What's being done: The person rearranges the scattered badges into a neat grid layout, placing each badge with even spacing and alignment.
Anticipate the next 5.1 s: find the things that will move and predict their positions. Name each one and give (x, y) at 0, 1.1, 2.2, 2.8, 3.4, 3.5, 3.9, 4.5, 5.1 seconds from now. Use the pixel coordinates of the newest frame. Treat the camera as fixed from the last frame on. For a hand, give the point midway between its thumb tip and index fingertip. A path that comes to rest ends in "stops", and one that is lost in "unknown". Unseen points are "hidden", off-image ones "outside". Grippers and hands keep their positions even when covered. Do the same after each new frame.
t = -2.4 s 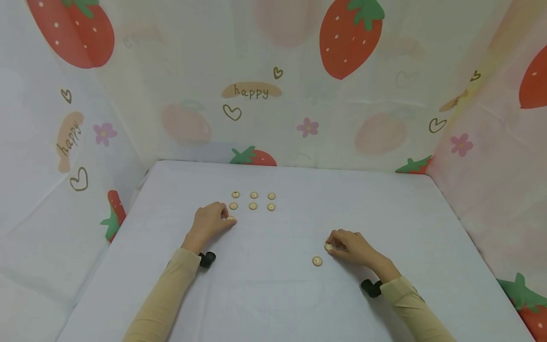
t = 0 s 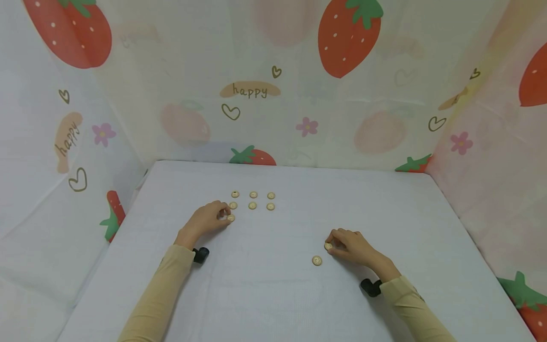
left hand: (231, 215) (247, 217) (280, 233) (293, 241) (305, 249) (308, 250) (311, 254) (312, 254) (303, 252)

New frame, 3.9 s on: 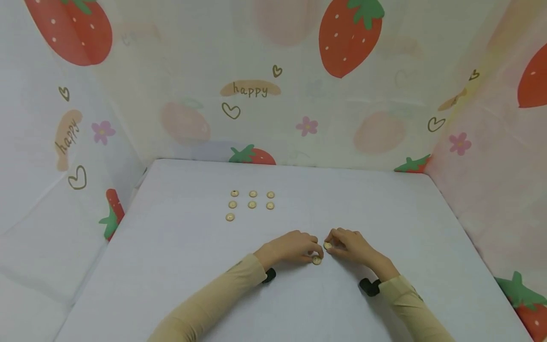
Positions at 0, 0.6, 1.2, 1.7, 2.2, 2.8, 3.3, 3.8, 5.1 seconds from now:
small round gold badge: (316, 260) (316, 260) (310, 258) (299, 250) (287, 246) (273, 237) (264, 231) (256, 226) (251, 218)
left hand: (311, 254) (311, 253) (303, 252) (293, 246) (282, 241) (270, 232) (261, 227) (255, 222) (250, 214)

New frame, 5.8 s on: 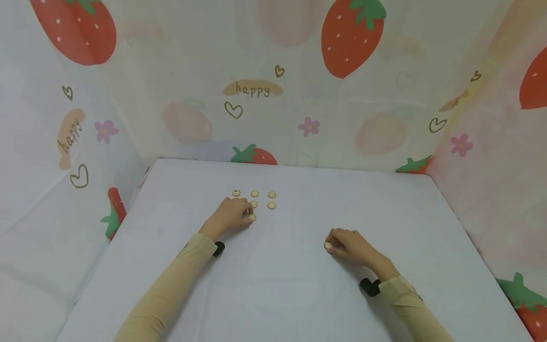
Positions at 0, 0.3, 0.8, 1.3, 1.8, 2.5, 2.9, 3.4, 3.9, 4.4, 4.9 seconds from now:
small round gold badge: (327, 245) (325, 244) (317, 240) (305, 234) (295, 229) (279, 221) (272, 219) stops
right hand: (321, 241) (318, 240) (311, 236) (301, 231) (291, 226) (277, 218) (272, 217) stops

